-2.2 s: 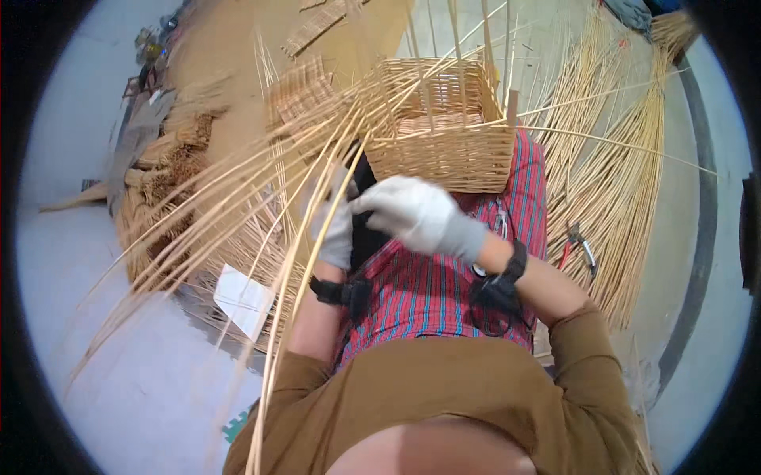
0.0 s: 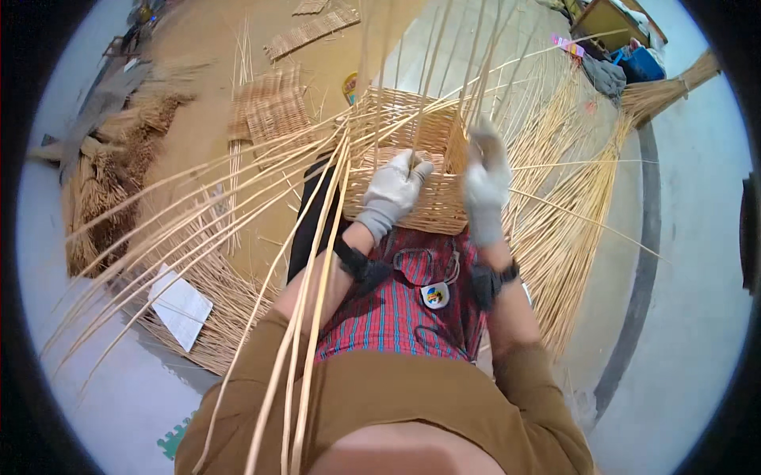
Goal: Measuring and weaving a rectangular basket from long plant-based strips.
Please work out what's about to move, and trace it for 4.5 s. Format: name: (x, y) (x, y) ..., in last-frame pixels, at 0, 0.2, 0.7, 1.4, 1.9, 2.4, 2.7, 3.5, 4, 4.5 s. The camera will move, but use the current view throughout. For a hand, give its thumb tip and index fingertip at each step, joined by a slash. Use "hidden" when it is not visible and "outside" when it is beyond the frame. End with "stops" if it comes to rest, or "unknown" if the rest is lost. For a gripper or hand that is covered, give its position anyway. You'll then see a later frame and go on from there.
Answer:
rectangular woven wicker basket: (410, 157) (408, 160) (430, 163) (421, 161) (411, 158) (420, 162) (407, 163) (414, 164) (409, 160) (408, 164)
left hand: (424, 169)/(417, 166) (425, 165)/(416, 172) (339, 191)/(334, 180) (354, 195)/(338, 170) (363, 193)/(348, 174) (399, 161)/(385, 160) (391, 147)/(378, 156) (414, 153)/(382, 154) (456, 167)/(450, 170) (448, 157)/(441, 169)
right hand: (465, 144)/(477, 126) (496, 137)/(517, 117) (364, 120)/(412, 120) (360, 82)/(364, 91) (491, 198)/(483, 189) (446, 149)/(456, 133) (420, 106)/(434, 71) (497, 182)/(496, 167) (510, 134)/(526, 123) (504, 56)/(503, 44)

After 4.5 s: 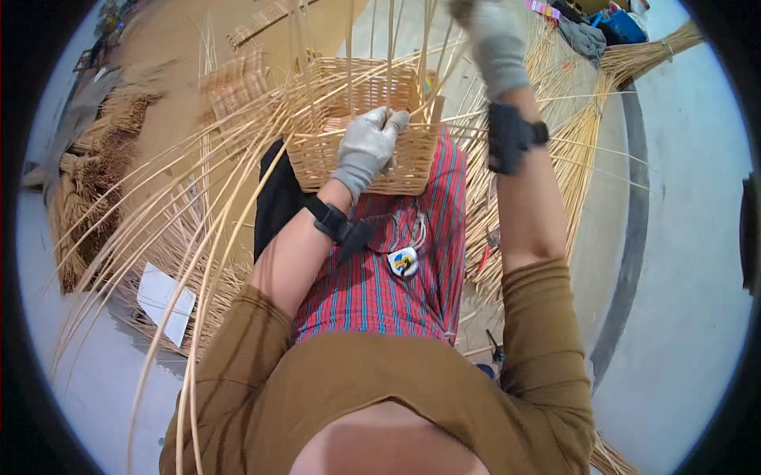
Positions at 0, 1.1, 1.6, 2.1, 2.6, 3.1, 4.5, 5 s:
left hand: (407, 116)/(401, 130) (351, 98)/(367, 104) (436, 135)/(433, 104) (254, 185)/(246, 167) (253, 133)/(232, 96) (318, 150)/(296, 126) (354, 131)/(352, 119) (388, 125)/(378, 127)
right hand: (460, 7)/outside (416, 131)/(433, 120) (433, 121)/(443, 117) (277, 224)/(268, 207) (313, 253)/(318, 241) (412, 121)/(413, 113) (451, 139)/(451, 133) (467, 147)/(487, 132)

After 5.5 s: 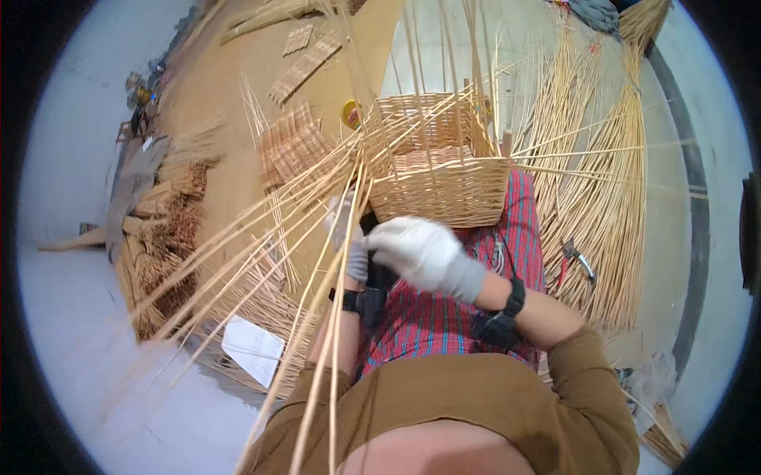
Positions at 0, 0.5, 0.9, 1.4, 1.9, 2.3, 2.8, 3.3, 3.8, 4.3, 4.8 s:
left hand: (356, 203)/(355, 194) (346, 212)/(350, 202) (345, 218)/(349, 197) (381, 217)/(343, 183) (409, 162)/(414, 162) (417, 170)/(406, 142) (457, 190)/(466, 166) (360, 237)/(341, 210) (376, 206)/(353, 190) (396, 174)/(379, 169) (376, 177)/(369, 167)
right hand: (384, 250)/(378, 235) (334, 302)/(302, 284) (361, 284)/(353, 261) (418, 131)/(408, 115) (422, 110)/(409, 88) (518, 150)/(515, 143) (514, 140)/(516, 128) (361, 311)/(336, 294) (462, 146)/(452, 142) (411, 136)/(406, 122) (499, 159)/(496, 148)

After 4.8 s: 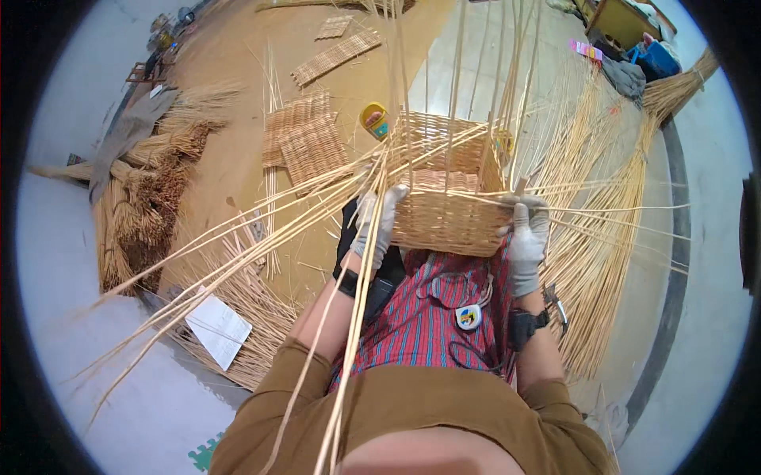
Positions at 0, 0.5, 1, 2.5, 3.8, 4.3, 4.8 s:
left hand: (396, 191)/(390, 179) (451, 194)/(466, 174) (454, 193)/(466, 182) (401, 220)/(382, 191) (443, 189)/(446, 174) (447, 172)/(442, 182) (490, 180)/(487, 183)
right hand: (516, 204)/(516, 193) (496, 154)/(500, 130) (495, 183)/(505, 153) (410, 138)/(448, 126) (476, 162)/(482, 142) (521, 209)/(528, 187) (557, 175)/(567, 162)

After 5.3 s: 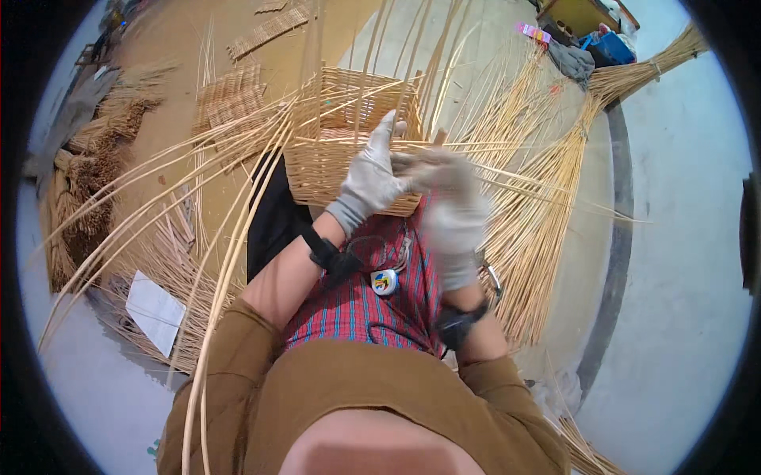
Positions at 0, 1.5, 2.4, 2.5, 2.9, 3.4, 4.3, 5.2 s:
rectangular woven wicker basket: (354, 140) (360, 145) (350, 149) (351, 143) (367, 141) (369, 145) (363, 138) (378, 141)
left hand: (415, 157)/(403, 127) (297, 171)/(297, 141) (333, 148)/(321, 113) (328, 140)/(316, 109) (317, 157)/(307, 142) (376, 136)/(367, 139) (338, 163)/(332, 142) (316, 168)/(295, 136)
right hand: (463, 176)/(460, 154) (278, 231)/(295, 223) (351, 93)/(350, 58) (335, 70)/(348, 22) (437, 158)/(435, 150) (398, 87)/(404, 52) (380, 150)/(386, 135) (321, 72)/(331, 62)

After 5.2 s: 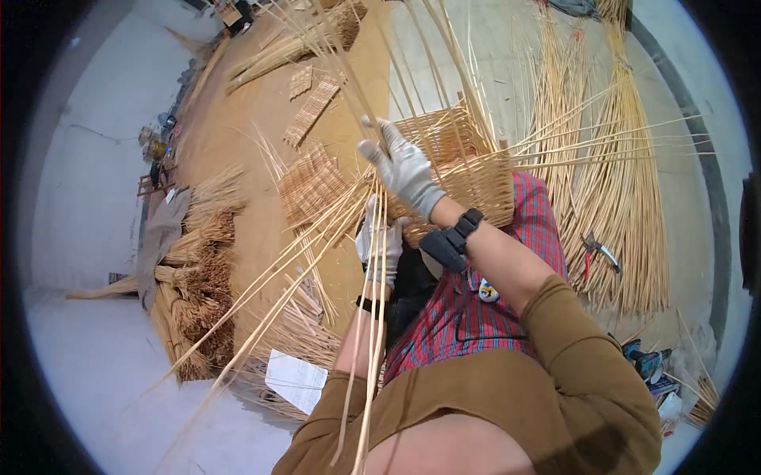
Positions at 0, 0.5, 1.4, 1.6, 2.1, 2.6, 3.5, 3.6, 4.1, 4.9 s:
rectangular woven wicker basket: (449, 173) (444, 174) (435, 171) (427, 176) (432, 175) (439, 173) (448, 167) (449, 167) (438, 171) (449, 169)
left hand: (406, 218)/(376, 199) (409, 218)/(373, 194) (423, 166)/(425, 166) (429, 160)/(425, 170) (477, 183)/(476, 146) (463, 191)/(462, 167) (405, 194)/(392, 182) (405, 193)/(390, 179) (405, 170)/(396, 166) (424, 197)/(402, 179)
right hand: (368, 141)/(372, 128) (439, 169)/(426, 179) (466, 133)/(468, 103) (483, 154)/(477, 147) (510, 92)/(514, 69) (519, 142)/(513, 117) (359, 239)/(363, 224) (375, 244)/(379, 230) (475, 155)/(470, 153) (507, 147)/(499, 147)

